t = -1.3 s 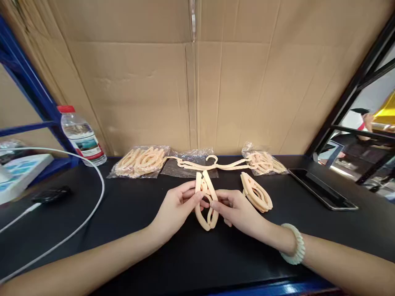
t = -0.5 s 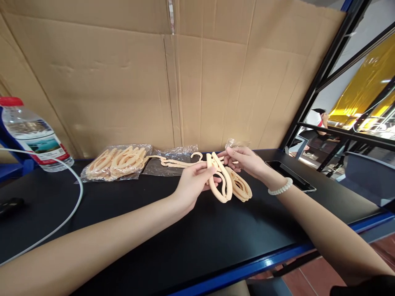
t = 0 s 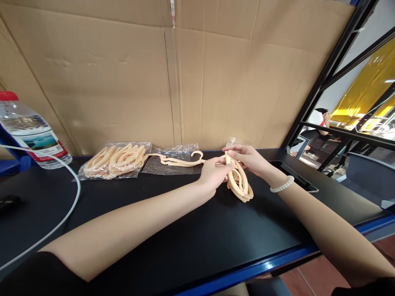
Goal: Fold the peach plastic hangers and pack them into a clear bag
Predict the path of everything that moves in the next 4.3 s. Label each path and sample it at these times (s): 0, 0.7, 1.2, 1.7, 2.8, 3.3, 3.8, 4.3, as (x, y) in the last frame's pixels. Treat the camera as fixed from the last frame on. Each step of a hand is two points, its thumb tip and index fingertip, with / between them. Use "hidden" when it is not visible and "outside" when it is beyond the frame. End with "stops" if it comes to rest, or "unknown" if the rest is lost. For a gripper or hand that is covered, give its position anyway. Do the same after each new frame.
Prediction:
peach folding plastic hanger: (236, 176) (243, 177) (241, 181) stops
peach folding plastic hanger: (197, 162) (197, 162) (197, 162) (197, 162) (198, 160) (200, 153) (193, 162) (188, 168)
left hand: (236, 165)/(235, 164) (198, 193)/(200, 193) (198, 196)/(201, 196) (198, 197)/(201, 197) (197, 201)/(202, 200) (195, 197)/(198, 192) (168, 158)/(171, 161) (165, 167)/(166, 172)
right hand: (227, 152)/(223, 153) (230, 158)/(230, 162) (227, 163)/(230, 167) (228, 166)/(230, 167) (218, 161)/(218, 164) (225, 150)/(222, 155) (224, 157)/(221, 162) (230, 159)/(222, 162)

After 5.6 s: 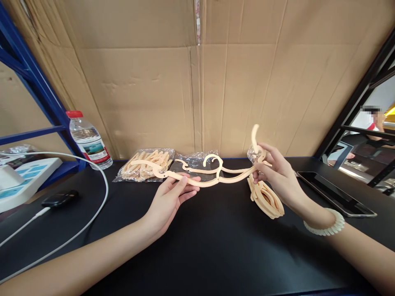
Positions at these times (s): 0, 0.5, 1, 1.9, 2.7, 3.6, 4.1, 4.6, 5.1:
peach folding plastic hanger: (218, 179) (220, 183) (213, 202) (224, 199) (212, 201) (216, 201) (218, 202) (217, 204) (213, 211)
left hand: (189, 175)/(190, 178) (192, 176)/(192, 179) (208, 194)/(211, 194) (199, 188)/(195, 180) (208, 199)/(206, 194) (210, 199)/(213, 178) (213, 198)/(217, 186) (215, 202)/(220, 196) (213, 202)/(215, 191)
right hand: (254, 162)/(255, 145) (245, 172)/(241, 170) (218, 213)/(219, 215) (227, 193)/(233, 199) (223, 207)/(212, 209) (221, 205)/(218, 215) (220, 203)/(220, 214) (218, 210)/(216, 220) (217, 209)/(210, 214)

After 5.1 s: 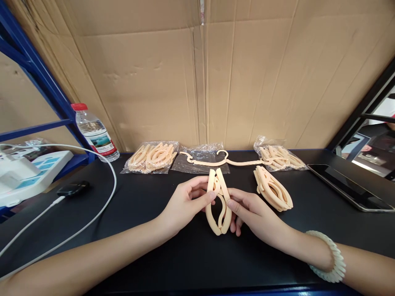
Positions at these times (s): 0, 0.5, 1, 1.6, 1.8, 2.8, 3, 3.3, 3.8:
peach folding plastic hanger: (218, 202) (213, 200) (213, 202) (211, 206) stops
peach folding plastic hanger: (225, 161) (225, 161) (225, 161) (226, 161) (225, 162) (231, 152) (231, 148) (219, 164) (216, 166)
left hand: (218, 193)/(220, 182) (213, 191)/(210, 174) (208, 230)/(216, 186) (192, 169)/(194, 166) (191, 165)/(196, 161) (197, 154)/(198, 154) (190, 150)/(193, 147) (185, 156)/(182, 154) (180, 158)/(175, 153)
right hand: (223, 200)/(215, 205) (228, 197)/(217, 183) (231, 203)/(215, 197) (264, 154)/(257, 154) (264, 158)/(258, 158) (270, 152)/(265, 151) (282, 144)/(275, 140) (275, 152)/(264, 145) (259, 158)/(262, 146)

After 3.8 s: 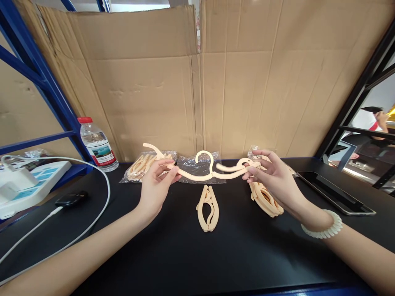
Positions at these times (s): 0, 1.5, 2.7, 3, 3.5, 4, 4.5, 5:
peach folding plastic hanger: (212, 174) (213, 194) (213, 196) (213, 196) (219, 201) (220, 200) (219, 203) (215, 211)
left hand: (179, 167)/(175, 162) (193, 182)/(181, 155) (207, 194)/(212, 189) (205, 193)/(207, 184) (208, 198)/(215, 188) (210, 198)/(217, 190) (211, 202)/(217, 191) (216, 204)/(218, 204)
right hand: (249, 167)/(252, 156) (223, 196)/(226, 200) (220, 202)/(213, 206) (222, 200)/(217, 203) (220, 202)/(230, 211) (221, 201)/(232, 211) (219, 208)/(225, 212) (216, 213)/(214, 217)

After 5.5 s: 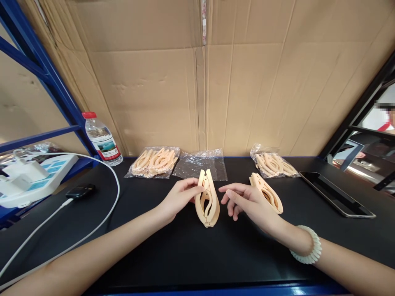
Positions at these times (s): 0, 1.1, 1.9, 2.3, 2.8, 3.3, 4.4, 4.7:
peach folding plastic hanger: (207, 208) (207, 208) (207, 208) (215, 207) (241, 194) (238, 196) stops
peach folding plastic hanger: (207, 198) (211, 201) (211, 201) (216, 201) (243, 190) stops
clear plastic bag: (199, 164) (199, 164) (199, 164) (199, 164) (199, 164) (202, 166) (202, 182) (202, 181)
left hand: (206, 186)/(208, 188) (205, 204)/(200, 200) (201, 192)/(196, 184) (210, 233)/(218, 207) (240, 211)/(246, 191) (211, 194)/(212, 176) (197, 201)/(198, 195) (197, 200)/(198, 195)
right hand: (224, 191)/(218, 193) (224, 203)/(219, 193) (224, 246)/(240, 247) (225, 274)/(248, 272) (226, 276)/(246, 281) (223, 276)/(246, 277) (248, 180)/(235, 177) (239, 178)/(240, 176)

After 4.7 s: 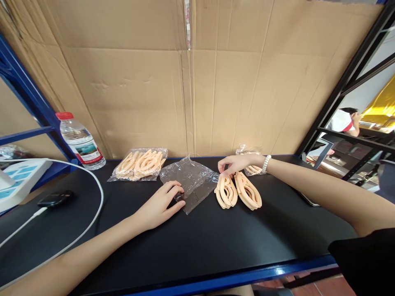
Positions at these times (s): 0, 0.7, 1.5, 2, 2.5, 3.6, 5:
peach folding plastic hanger: (228, 190) (230, 192) (230, 191) (223, 181) (210, 191) (190, 197) (185, 200)
clear plastic bag: (189, 183) (189, 183) (189, 184) (187, 185) (183, 191) (184, 187) (184, 187)
left hand: (183, 201)/(185, 196) (183, 202)/(185, 196) (182, 202)/(185, 195) (181, 204)/(184, 197) (179, 203)/(179, 202) (179, 193)/(182, 188) (178, 196)/(181, 192)
right hand: (224, 178)/(225, 176) (230, 181)/(224, 175) (226, 174)/(224, 171) (226, 165)/(223, 164) (224, 177)/(224, 175) (208, 196)/(205, 191) (217, 220)/(198, 213)

